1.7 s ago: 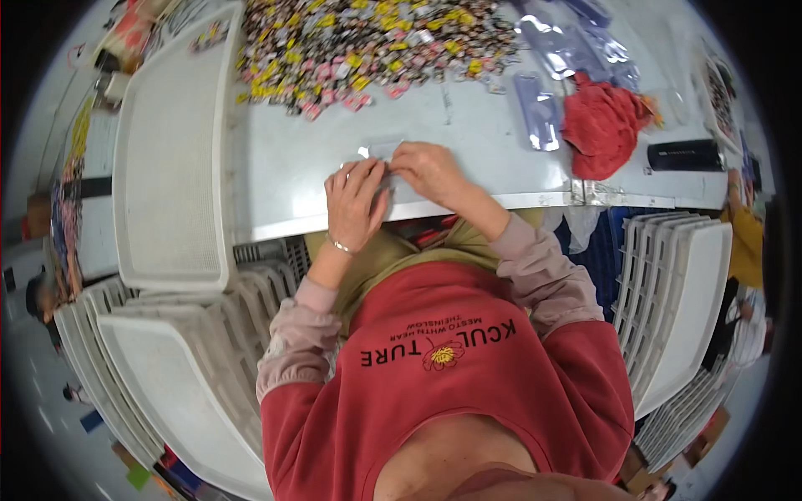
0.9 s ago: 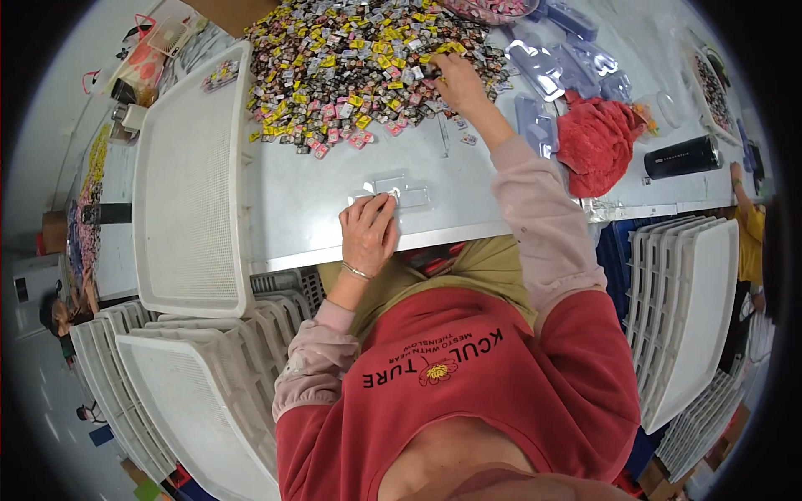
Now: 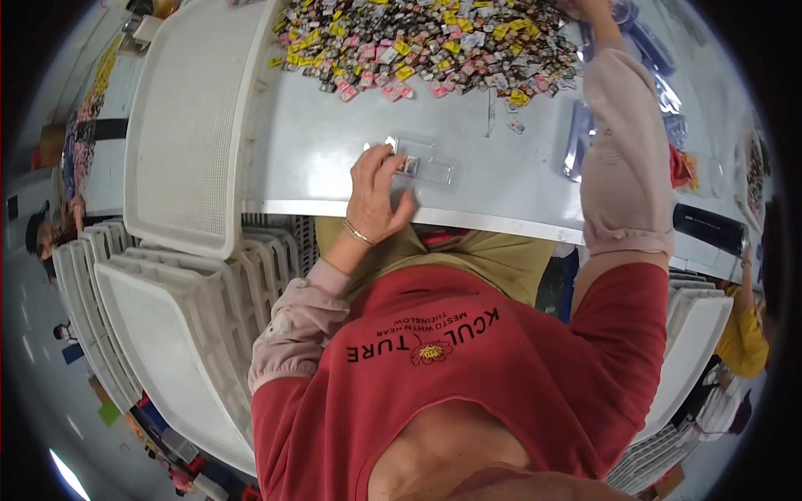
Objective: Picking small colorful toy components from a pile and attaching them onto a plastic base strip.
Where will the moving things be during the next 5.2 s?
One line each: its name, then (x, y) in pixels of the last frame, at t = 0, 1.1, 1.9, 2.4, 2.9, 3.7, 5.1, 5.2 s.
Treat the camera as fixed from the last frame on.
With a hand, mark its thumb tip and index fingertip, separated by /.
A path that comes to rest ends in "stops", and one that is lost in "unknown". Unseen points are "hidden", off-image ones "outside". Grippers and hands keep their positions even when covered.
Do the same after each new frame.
small pink toy piece: hidden hidden (425, 116) (428, 158) (421, 163) (421, 161) (440, 159) (439, 167)
left hand: (401, 190)/(400, 156) (416, 187)/(414, 160) (418, 120)/(424, 111) (398, 174)/(400, 151) (412, 182)/(412, 161) stops
right hand: outside (446, 76)/(437, 60) (439, 117)/(435, 104) (426, 163)/(430, 157) (428, 166)/(428, 156) (423, 162)/(425, 151) (434, 161)/(447, 159) (439, 162)/(448, 156)

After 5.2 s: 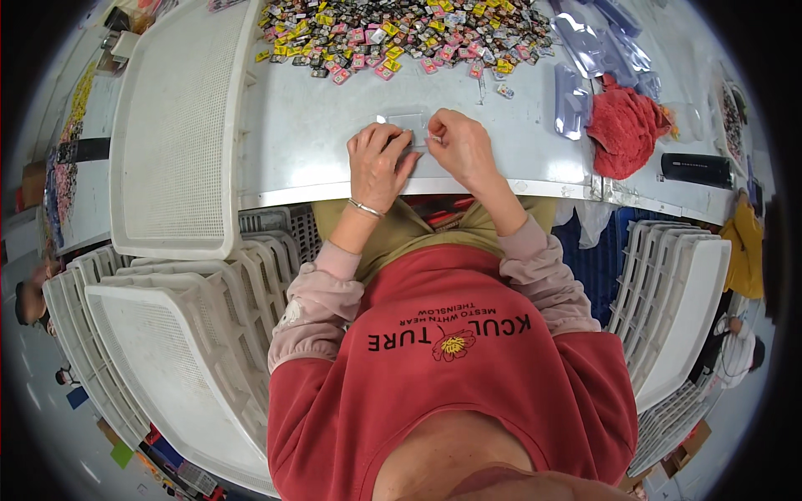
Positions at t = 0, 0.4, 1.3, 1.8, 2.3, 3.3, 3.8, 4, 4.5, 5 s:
small pale blue toy piece: (504, 91) (504, 91) (504, 91) (504, 91) (504, 91) (504, 91) (505, 94) (479, 95) (491, 93) (491, 93)
left hand: (412, 155)/(410, 137) (430, 140)/(424, 133) (438, 127)/(430, 125) (438, 134)/(432, 126) (444, 147)/(440, 129) (436, 136)/(441, 127) (382, 123)/(388, 106) (359, 137)/(363, 120) (379, 145)/(381, 128) (378, 142)/(379, 130)
right hand: (434, 134)/(442, 127) (455, 139)/(450, 124) (453, 135)/(451, 119) (444, 125)/(437, 125) (444, 127)/(442, 126) (462, 146)/(457, 136) (504, 97)/(503, 83) (477, 101)/(470, 87) (491, 90)/(488, 76) (471, 55)/(464, 43)

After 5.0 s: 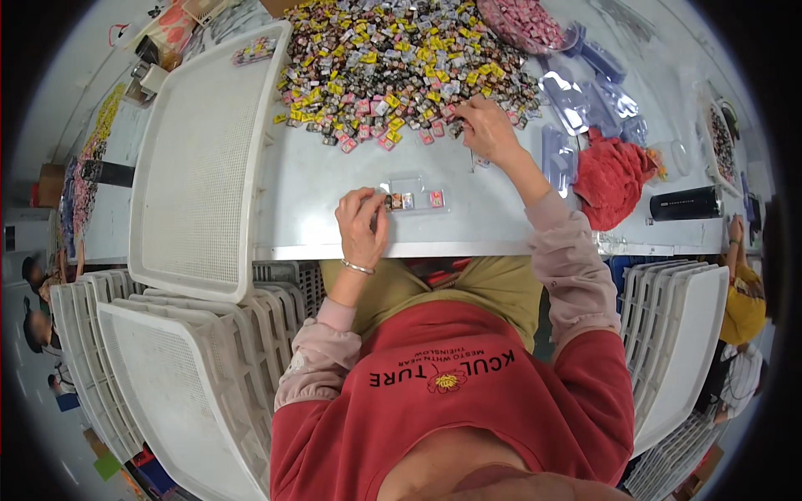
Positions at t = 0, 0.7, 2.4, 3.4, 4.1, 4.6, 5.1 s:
small yellow toy piece: hidden (466, 60) (426, 196) (418, 205) stops
left hand: (381, 209)/(382, 198) (377, 205)/(377, 195) (397, 216)/(391, 194) (411, 224)/(417, 198) (404, 216)/(412, 189) (428, 227)/(430, 197) (421, 225)/(422, 190)
right hand: (466, 124)/(459, 113) (474, 61)/(468, 59) (425, 187)/(422, 184) (433, 200)/(430, 194) (474, 121)/(474, 110) (505, 111)/(503, 103) (474, 107)/(474, 92)

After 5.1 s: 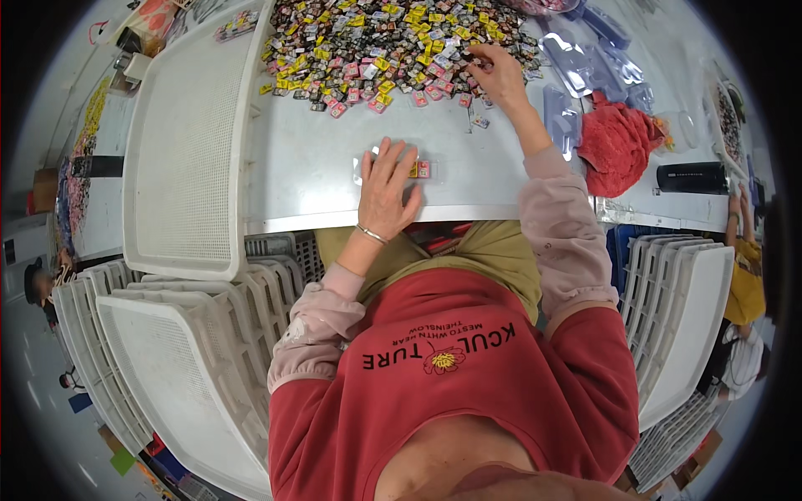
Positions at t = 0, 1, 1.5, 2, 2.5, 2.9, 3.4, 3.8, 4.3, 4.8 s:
clear plastic blister tray: (397, 164) (397, 164) (397, 164) (397, 162) (396, 161) (394, 163) (394, 163) (389, 163) (380, 165) (395, 162)
small dark brown toy piece: (476, 60) (456, 152) (447, 147) (431, 163) stops
left hand: (415, 189)/(415, 153) (341, 188)/(350, 167) (362, 182)/(373, 162) (408, 193)/(421, 163) (408, 192)/(419, 162) (404, 194)/(423, 160) (355, 189)/(358, 166) (391, 190)/(394, 169) (390, 191)/(393, 169) (366, 186)/(367, 166)
right hand: (467, 67)/(467, 52) (480, 140)/(465, 121) (453, 155)/(442, 137) (432, 173)/(428, 156) (446, 181)/(431, 163) (457, 156)/(446, 139) (445, 111)/(439, 101) (386, 147)/(390, 140) (388, 154)/(385, 148) (392, 101)/(388, 91)

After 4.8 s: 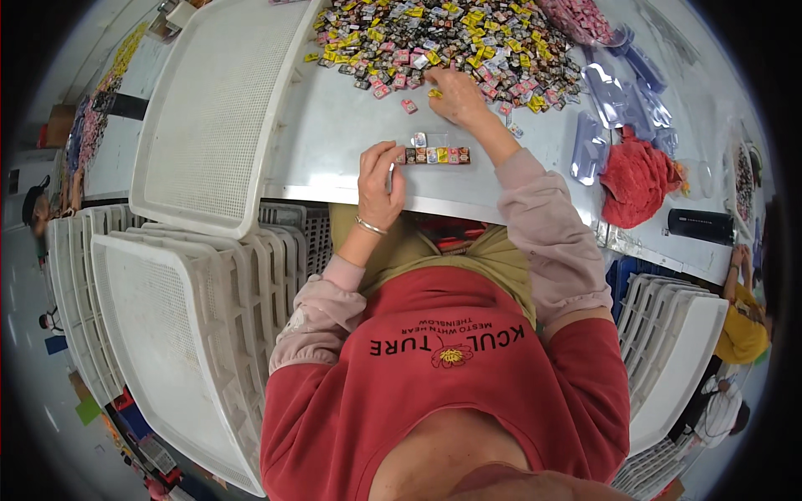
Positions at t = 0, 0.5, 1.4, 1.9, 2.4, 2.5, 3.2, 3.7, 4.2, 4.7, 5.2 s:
small yellow toy piece: (435, 94) (442, 132) (439, 130) (433, 129) (435, 136) stops
left hand: (395, 170)/(401, 150) (415, 162)/(412, 133) (418, 168)/(422, 147) (419, 168)/(423, 148) (419, 169)/(423, 149) (419, 169)/(423, 149) (419, 169)/(418, 143) (427, 174)/(422, 148) stops
right hand: (434, 94)/(432, 84) (445, 137)/(437, 118) (446, 130)/(432, 121) (437, 129)/(421, 120) (437, 130)/(423, 118) (436, 130)/(423, 119) (465, 123)/(457, 117) (441, 163)/(445, 147) (452, 141)/(446, 137) (446, 151)/(447, 147) (446, 153)/(448, 150)

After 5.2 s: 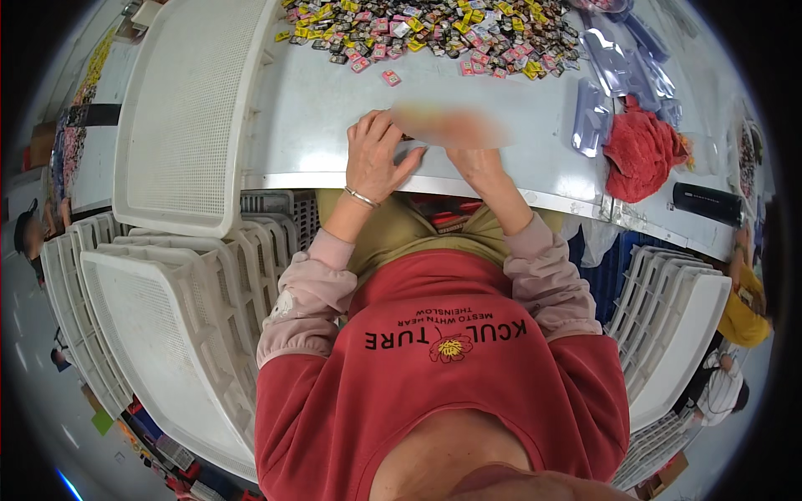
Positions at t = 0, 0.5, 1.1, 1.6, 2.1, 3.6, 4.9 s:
small yellow toy piece: hidden hidden hidden hidden (449, 30) (432, 111) (429, 107)
left hand: (418, 150)/(411, 121) (446, 166)/(445, 121) (386, 146)/(382, 120) (373, 143)/(371, 121) (360, 135)/(361, 112) (409, 159)/(412, 122) (366, 133)/(358, 102)
right hand: (437, 126)/(439, 122) (472, 134)/(463, 122) (499, 52)/(498, 40) (424, 17)/(408, 10) (445, 19)/(448, 10) (437, 106)/(434, 102) (453, 136)/(445, 77)

